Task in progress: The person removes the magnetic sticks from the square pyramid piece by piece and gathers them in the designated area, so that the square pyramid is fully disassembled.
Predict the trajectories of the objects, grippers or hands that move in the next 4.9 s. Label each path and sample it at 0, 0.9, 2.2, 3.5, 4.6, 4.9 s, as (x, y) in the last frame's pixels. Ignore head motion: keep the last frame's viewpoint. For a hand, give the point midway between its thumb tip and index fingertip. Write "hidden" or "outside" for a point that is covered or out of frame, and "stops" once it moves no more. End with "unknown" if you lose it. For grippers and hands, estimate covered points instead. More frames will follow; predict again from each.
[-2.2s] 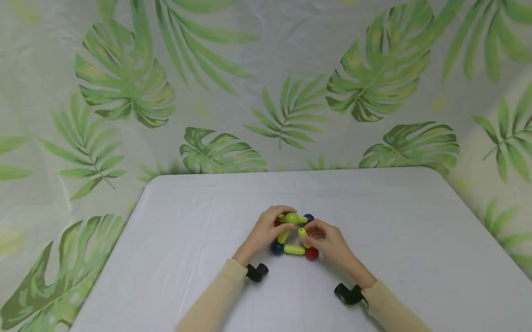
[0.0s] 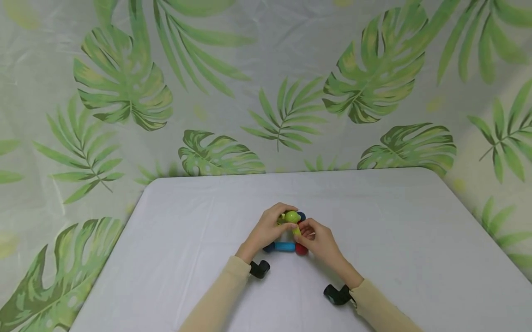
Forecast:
green magnetic ball: (292, 218) (290, 219) (274, 186) (279, 191) stops
lime green magnetic stick: hidden hidden (281, 217) (280, 213) (232, 195) (231, 195)
left hand: (300, 216) (300, 217) (279, 185) (285, 214) (239, 194) (260, 205)
right hand: (300, 233) (300, 220) (304, 215) stops

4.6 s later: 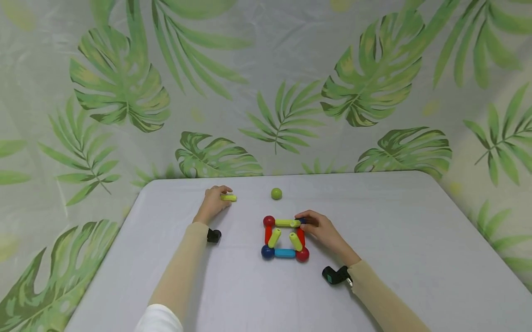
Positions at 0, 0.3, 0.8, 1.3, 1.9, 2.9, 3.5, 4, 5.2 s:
lime green magnetic stick: (274, 238) (274, 238) (267, 231) (230, 211) (229, 202) stops
lime green magnetic stick: (296, 223) (296, 223) (296, 223) (296, 223) (296, 223) (287, 224) (230, 209) hidden (229, 206)
lime green magnetic stick: (295, 241) (295, 241) (295, 241) (295, 241) (295, 241) (295, 241) (295, 241) (295, 241) (230, 211)
left hand: (236, 196) (257, 207) (272, 230) (233, 208) (227, 200) (288, 223) (231, 208) (254, 211) (229, 210)

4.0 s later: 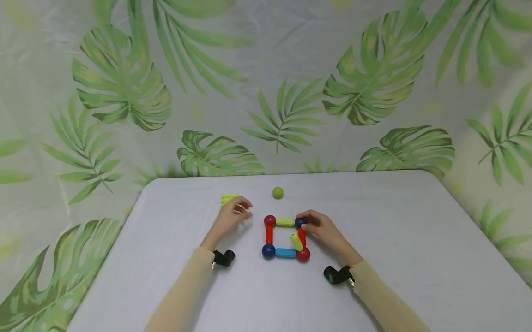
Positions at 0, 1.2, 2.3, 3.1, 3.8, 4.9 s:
red magnetic ball: (269, 221) (269, 221) (269, 214) (267, 191) stops
lime green magnetic stick: (297, 242) (232, 210) stops
lime green magnetic stick: (285, 222) (285, 222) (285, 222) (285, 222) (281, 218) (231, 214)
left hand: (255, 210) (231, 209) (279, 214) (272, 187) (284, 218) (271, 224)

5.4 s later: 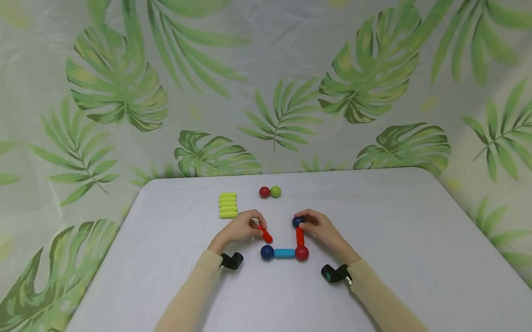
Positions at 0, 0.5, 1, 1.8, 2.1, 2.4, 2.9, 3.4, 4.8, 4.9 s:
dark blue magnetic ball: (267, 252) (267, 252) (267, 252) (271, 243) (266, 204) (268, 199) (275, 196) stops
red magnetic stick: (265, 234) (229, 220) stops
light blue magnetic stick: (284, 253) (284, 253) (284, 253) (284, 253) (284, 253) (284, 253) (287, 255) (285, 255) (229, 225) (230, 224)
left hand: (267, 230) (228, 218) (235, 216) (279, 240) (273, 202) (272, 198) (289, 253) (291, 252) (234, 224) (234, 223)

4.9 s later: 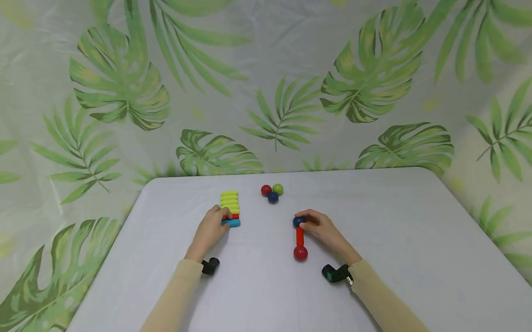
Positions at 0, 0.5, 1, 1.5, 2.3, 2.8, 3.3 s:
red magnetic ball: (300, 253) (299, 254) (275, 240) (272, 221) (270, 210) (269, 204) (269, 204)
red magnetic stick: (299, 237) (299, 235) (289, 236) (289, 235) (289, 235) (290, 235) (237, 228)
left hand: (235, 222) (306, 258) (284, 241) (280, 220) (283, 210) (295, 233) (243, 228)

